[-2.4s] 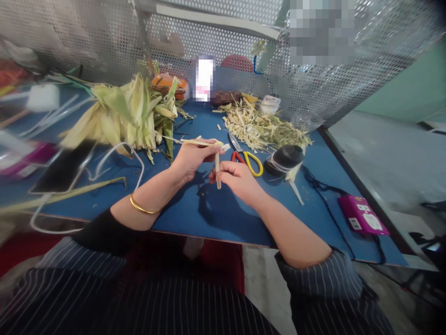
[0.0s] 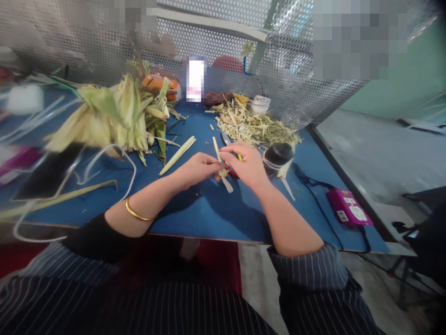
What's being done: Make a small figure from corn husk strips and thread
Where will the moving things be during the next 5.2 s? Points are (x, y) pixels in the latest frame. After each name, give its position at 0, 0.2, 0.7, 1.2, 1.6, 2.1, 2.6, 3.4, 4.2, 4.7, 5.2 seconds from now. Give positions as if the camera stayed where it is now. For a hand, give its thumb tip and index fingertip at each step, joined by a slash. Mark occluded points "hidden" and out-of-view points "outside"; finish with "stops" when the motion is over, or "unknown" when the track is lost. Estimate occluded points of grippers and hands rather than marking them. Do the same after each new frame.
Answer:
folded corn husk strip figure: (222, 171) (223, 174) (226, 176) (216, 162) (215, 162) (214, 163) (214, 151) (212, 152) (214, 153) (218, 163) (222, 171)
left hand: (227, 166)/(221, 179) (228, 172)/(224, 181) (231, 177)/(226, 186) (221, 155)/(218, 165) (222, 156)/(217, 165) (221, 162)/(219, 166) (219, 155)/(218, 151) (218, 151)/(217, 147) (217, 150)/(214, 156) (225, 161)/(218, 166) (230, 169)/(217, 179)
right hand: (223, 153)/(221, 153) (219, 158)/(222, 160) (223, 151)/(224, 154) (223, 157)/(222, 162) (223, 156)/(222, 162) (225, 153)/(223, 158) (212, 162)/(214, 170) (222, 152)/(223, 155) (220, 157)/(220, 165) (220, 155)/(225, 161) (222, 153)/(222, 159)

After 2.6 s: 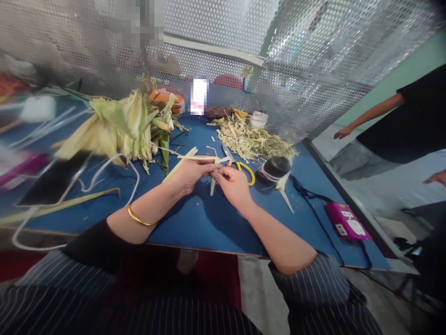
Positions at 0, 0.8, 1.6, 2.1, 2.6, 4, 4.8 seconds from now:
folded corn husk strip figure: (216, 163) (214, 164) (216, 164) (220, 174) (223, 182) (219, 172) (212, 166)
left hand: (220, 167)/(220, 163) (219, 163)/(219, 159) (219, 162)/(216, 167) (227, 172)/(220, 177) (231, 180)/(218, 189) (223, 167)/(219, 176) (218, 162)/(217, 165)
right hand: (213, 173)/(216, 181) (223, 164)/(224, 167) (221, 168)/(222, 176) (221, 166)/(227, 172) (224, 165)/(224, 170) (224, 169)/(222, 171) (218, 169)/(222, 175)

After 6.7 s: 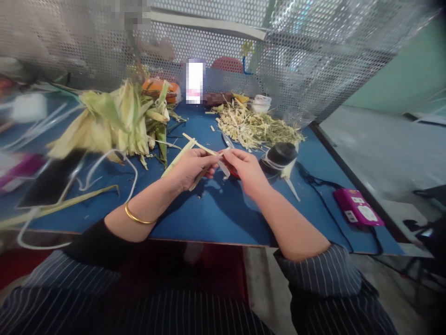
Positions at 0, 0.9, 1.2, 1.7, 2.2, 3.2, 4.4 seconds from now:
folded corn husk strip figure: (217, 158) (212, 154) (216, 159) (226, 177) (210, 155) (207, 151) (222, 153)
left hand: (223, 155)/(219, 160) (218, 152)/(217, 154) (222, 157)/(218, 165) (232, 173)/(226, 186) (215, 146)/(218, 157) (212, 146)/(212, 153) (224, 160)/(229, 155)
right hand: (224, 152)/(221, 158) (218, 159)/(223, 166) (231, 149)/(229, 156) (222, 157)/(224, 161) (220, 164)/(218, 164) (208, 174)/(198, 172) (225, 152)/(228, 158)

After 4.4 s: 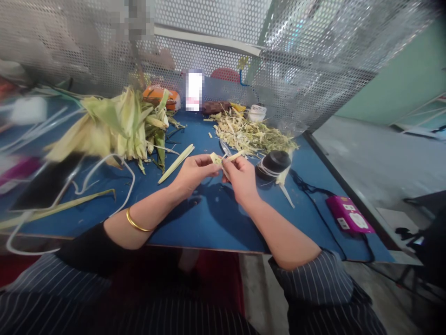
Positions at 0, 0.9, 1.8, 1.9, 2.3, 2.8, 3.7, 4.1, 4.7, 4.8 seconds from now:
left hand: (220, 166)/(226, 162) (220, 166)/(222, 165) (216, 161)/(215, 160) stops
right hand: (222, 158)/(224, 165) (222, 163)/(217, 165) (229, 161)/(226, 158) (228, 163)/(223, 161) (218, 169)/(216, 167) (223, 161)/(222, 158) (223, 166)/(224, 167) stops

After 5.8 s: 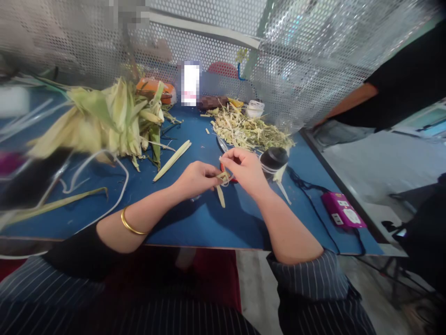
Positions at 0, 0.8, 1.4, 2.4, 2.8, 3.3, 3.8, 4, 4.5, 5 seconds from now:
folded corn husk strip figure: (222, 179) (225, 183) (213, 165) (208, 156) (205, 155) (205, 154) (208, 152) (207, 155) (213, 161) (214, 169)
left hand: (223, 182)/(225, 184) (231, 186)/(230, 191) (218, 164)/(218, 170) (216, 157)/(213, 163) (211, 153)/(210, 157) (210, 153)/(209, 153) (214, 155)/(211, 157) (213, 157)/(209, 159) (217, 161)/(216, 163) (223, 166)/(220, 171)
right hand: (221, 159)/(223, 164) (223, 154)/(224, 160) (221, 158)/(222, 166) (203, 177)/(202, 177) (200, 178)/(200, 182) (197, 186)/(195, 188) (214, 163)/(215, 169) (213, 166)/(215, 174) (220, 155)/(219, 159) (219, 157)/(223, 166)

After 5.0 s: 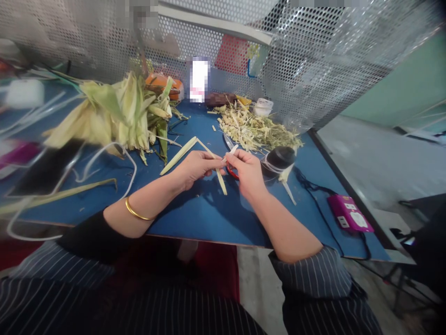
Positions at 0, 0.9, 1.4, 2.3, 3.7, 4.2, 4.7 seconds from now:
folded corn husk strip figure: (220, 165) (224, 175) (230, 179) (221, 164) (218, 153) (216, 151) (217, 148)
left hand: (230, 163)/(226, 167) (231, 171)/(229, 180) (235, 178)/(234, 187) (225, 154)/(228, 166) (223, 153)/(220, 149) (224, 152)/(224, 150) (225, 148)/(218, 158)
right hand: (226, 153)/(230, 163) (227, 153)/(228, 155) (226, 155)/(227, 158) (228, 154)/(225, 157) (217, 166)/(221, 173) (225, 156)/(223, 160) (225, 159)/(228, 170)

